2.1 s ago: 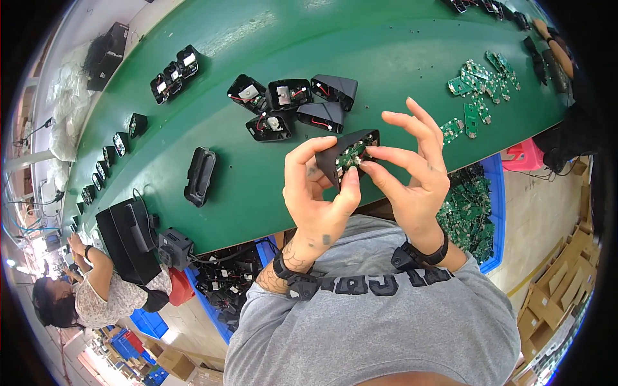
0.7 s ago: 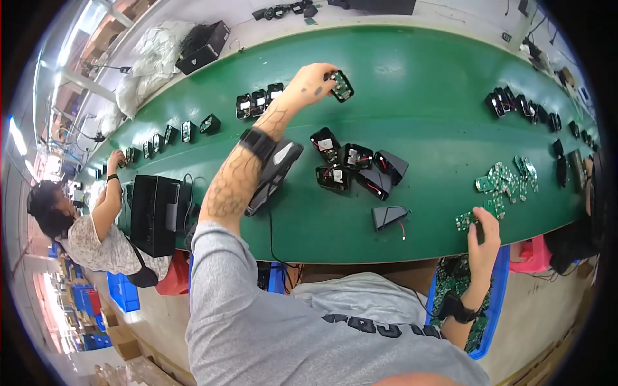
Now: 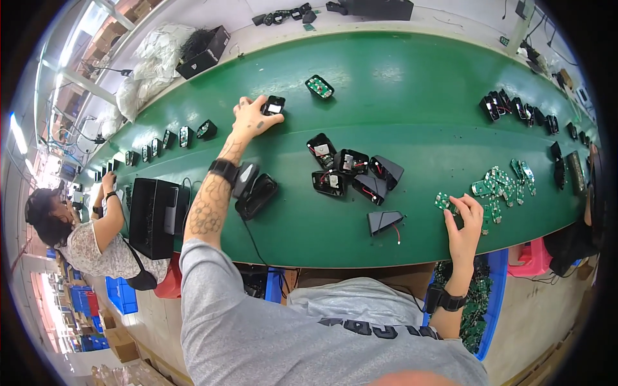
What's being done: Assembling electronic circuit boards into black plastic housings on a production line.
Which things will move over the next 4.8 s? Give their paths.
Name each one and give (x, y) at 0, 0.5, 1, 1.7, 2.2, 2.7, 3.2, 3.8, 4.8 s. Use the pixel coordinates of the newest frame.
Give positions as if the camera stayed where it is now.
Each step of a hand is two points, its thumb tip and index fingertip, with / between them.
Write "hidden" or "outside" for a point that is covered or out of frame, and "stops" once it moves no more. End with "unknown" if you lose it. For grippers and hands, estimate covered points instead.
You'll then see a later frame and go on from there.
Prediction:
black plastic housing: (273, 106) (305, 159) (370, 217) (378, 216) (373, 221) (378, 218) (385, 220) (387, 222) (396, 230)
green circuit board: (445, 203) (449, 210) (450, 211) (389, 252) (436, 246) (425, 241) (399, 241) (403, 237) (397, 229)
left hand: (280, 120)/(264, 101) (303, 175)/(297, 150) (372, 234)/(370, 188) (376, 219)/(372, 193) (374, 224)/(373, 192) (378, 229)/(373, 190) (384, 235)/(382, 195) (387, 237)/(387, 198) (392, 251)/(391, 198)
right hand: (450, 214)/(455, 201) (451, 218)/(458, 203) (446, 219)/(455, 204) (392, 266)/(376, 240) (439, 255)/(437, 226) (431, 236)/(430, 221) (411, 239)/(406, 224) (415, 227)/(410, 214) (406, 225)/(410, 212)

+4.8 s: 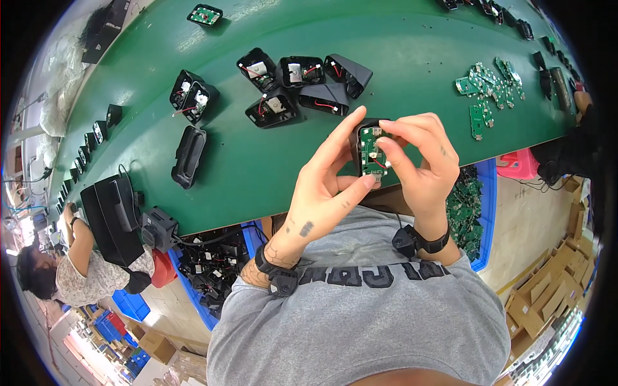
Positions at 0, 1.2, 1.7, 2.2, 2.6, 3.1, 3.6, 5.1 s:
black plastic housing: (371, 151) (372, 157) (352, 150) (351, 163) (344, 158) (351, 151) (359, 153) (354, 148)
green circuit board: (373, 152) (372, 155) (352, 151) (352, 163) (344, 158) (353, 158) hidden (353, 148)
left hand: (372, 179)/(354, 109) (365, 173)/(352, 119) (364, 166)/(342, 120) (381, 191)/(357, 138) (346, 166)/(342, 128) (351, 168)/(351, 126) (353, 165)/(355, 127) (350, 151)/(344, 108)
right hand: (383, 142)/(386, 123) (371, 161)/(365, 124) (371, 173)/(377, 151) (373, 170)/(377, 167) (370, 171)/(375, 169) (371, 168)/(377, 165) (369, 165)/(374, 162) (374, 161)/(380, 151)

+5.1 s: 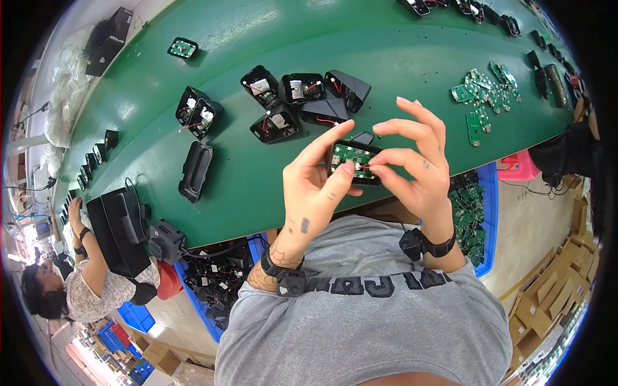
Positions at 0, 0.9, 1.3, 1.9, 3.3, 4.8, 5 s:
black plastic housing: (354, 162) (351, 154) (354, 171) hidden (225, 32) stops
green circuit board: (353, 162) (350, 154) (356, 170) hidden (225, 31) stops
black plastic housing: (415, 7) (415, 7) (415, 7) (415, 7) (383, 148) (338, 153) (336, 153)
green circuit board: hidden hidden (482, 94) (454, 93) (452, 81) (414, 127) (422, 128)
left hand: (351, 164)/(345, 123) (340, 157)/(336, 121) (329, 168)/(340, 139) (283, 15)/(272, 3) (359, 154)/(355, 106) (317, 155)/(316, 121) (317, 156)/(315, 118)
right hand: (375, 173)/(380, 163) (372, 173)/(363, 169) (401, 177)/(392, 163) (436, 118)/(443, 101) (380, 169)/(381, 155) (430, 135)/(432, 124) (441, 136)/(442, 130)

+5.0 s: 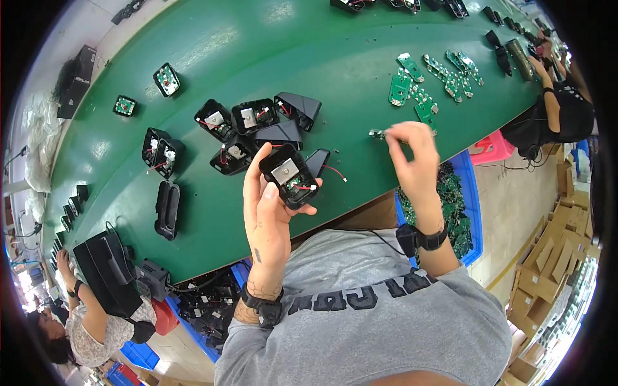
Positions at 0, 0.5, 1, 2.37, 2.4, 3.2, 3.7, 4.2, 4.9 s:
black plastic housing: (289, 178) (299, 178) (310, 184) (327, 191) (327, 191) (322, 188) (310, 186) (319, 190) (310, 191)
green circuit board: (380, 134) (383, 148) (356, 191) (329, 190) (329, 190) (323, 189) (309, 186) (318, 189) (321, 193)
left hand: (273, 183)/(269, 144) (285, 184)/(278, 145) (299, 189)/(293, 148) (335, 204)/(311, 151) (336, 204)/(312, 152) (338, 206)/(306, 156) (338, 201)/(302, 156) (333, 199)/(304, 164) (318, 206)/(298, 183)
right hand: (401, 138)/(401, 131) (388, 152)/(392, 125) (367, 168)/(366, 149) (339, 185)/(326, 150) (339, 187)/(325, 152) (344, 194)/(341, 157) (334, 201)/(331, 186) (346, 187)/(341, 185) (340, 197)/(343, 195)

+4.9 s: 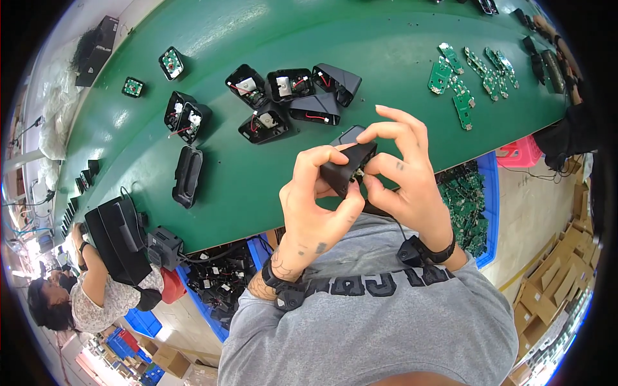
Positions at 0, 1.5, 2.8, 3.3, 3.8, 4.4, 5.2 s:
black plastic housing: (348, 167) (346, 172) (226, 29) stops
green circuit board: (359, 171) (353, 175) (225, 28) stops
black plastic housing: hidden hidden outside (355, 24) (340, 161) (353, 171) (370, 178)
green circuit board: (439, 77) (439, 77) (430, 80) (426, 83) (410, 148) (385, 194) (372, 180)
left hand: (350, 184)/(333, 158) (348, 185)/(325, 154) outside (360, 14)/(364, 4) (338, 166)/(330, 117) (350, 177)/(341, 125) (383, 206)/(350, 127)
right hand: (374, 178)/(378, 176) (374, 179)/(376, 171) (431, 94)/(441, 70) (435, 93)/(439, 78) (411, 152)/(412, 104) (395, 186)/(394, 168) (380, 170)/(369, 145)

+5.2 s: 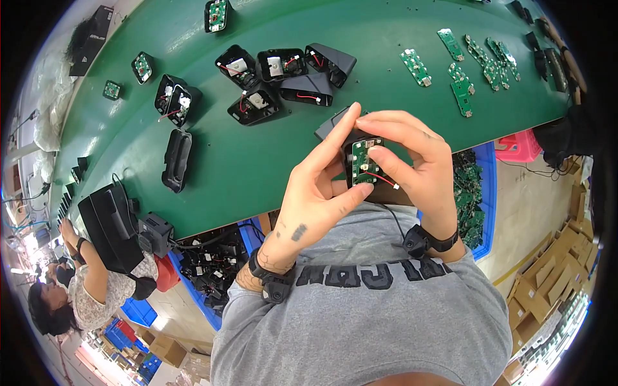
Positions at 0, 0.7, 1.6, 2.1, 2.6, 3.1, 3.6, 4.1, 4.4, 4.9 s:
black plastic housing: (364, 160) (374, 147) (366, 148) (365, 146) (367, 147) (344, 134) (324, 131) (327, 159) (348, 173) (308, 145)
green circuit board: (366, 161) (377, 146) (368, 145) (367, 147) (374, 145) (364, 152) (352, 159) (343, 207) (311, 241) (293, 163)
left hand: (378, 190)/(344, 107) (382, 179)/(354, 94) (360, 182)/(343, 99) (369, 173)/(343, 95) (371, 159)/(353, 100) (356, 147)/(323, 102) (353, 146)/(287, 89) (364, 174)/(319, 119) (347, 191)/(332, 141) (317, 158)/(295, 122)
right hand: (375, 152)/(364, 125) (384, 137)/(371, 111) (367, 183)/(376, 145) (381, 180)/(381, 141) (364, 147)/(360, 106) (342, 138)/(333, 103) (364, 171)/(360, 151) (365, 197)/(366, 188) (381, 187)/(376, 182) (346, 153)/(349, 149)

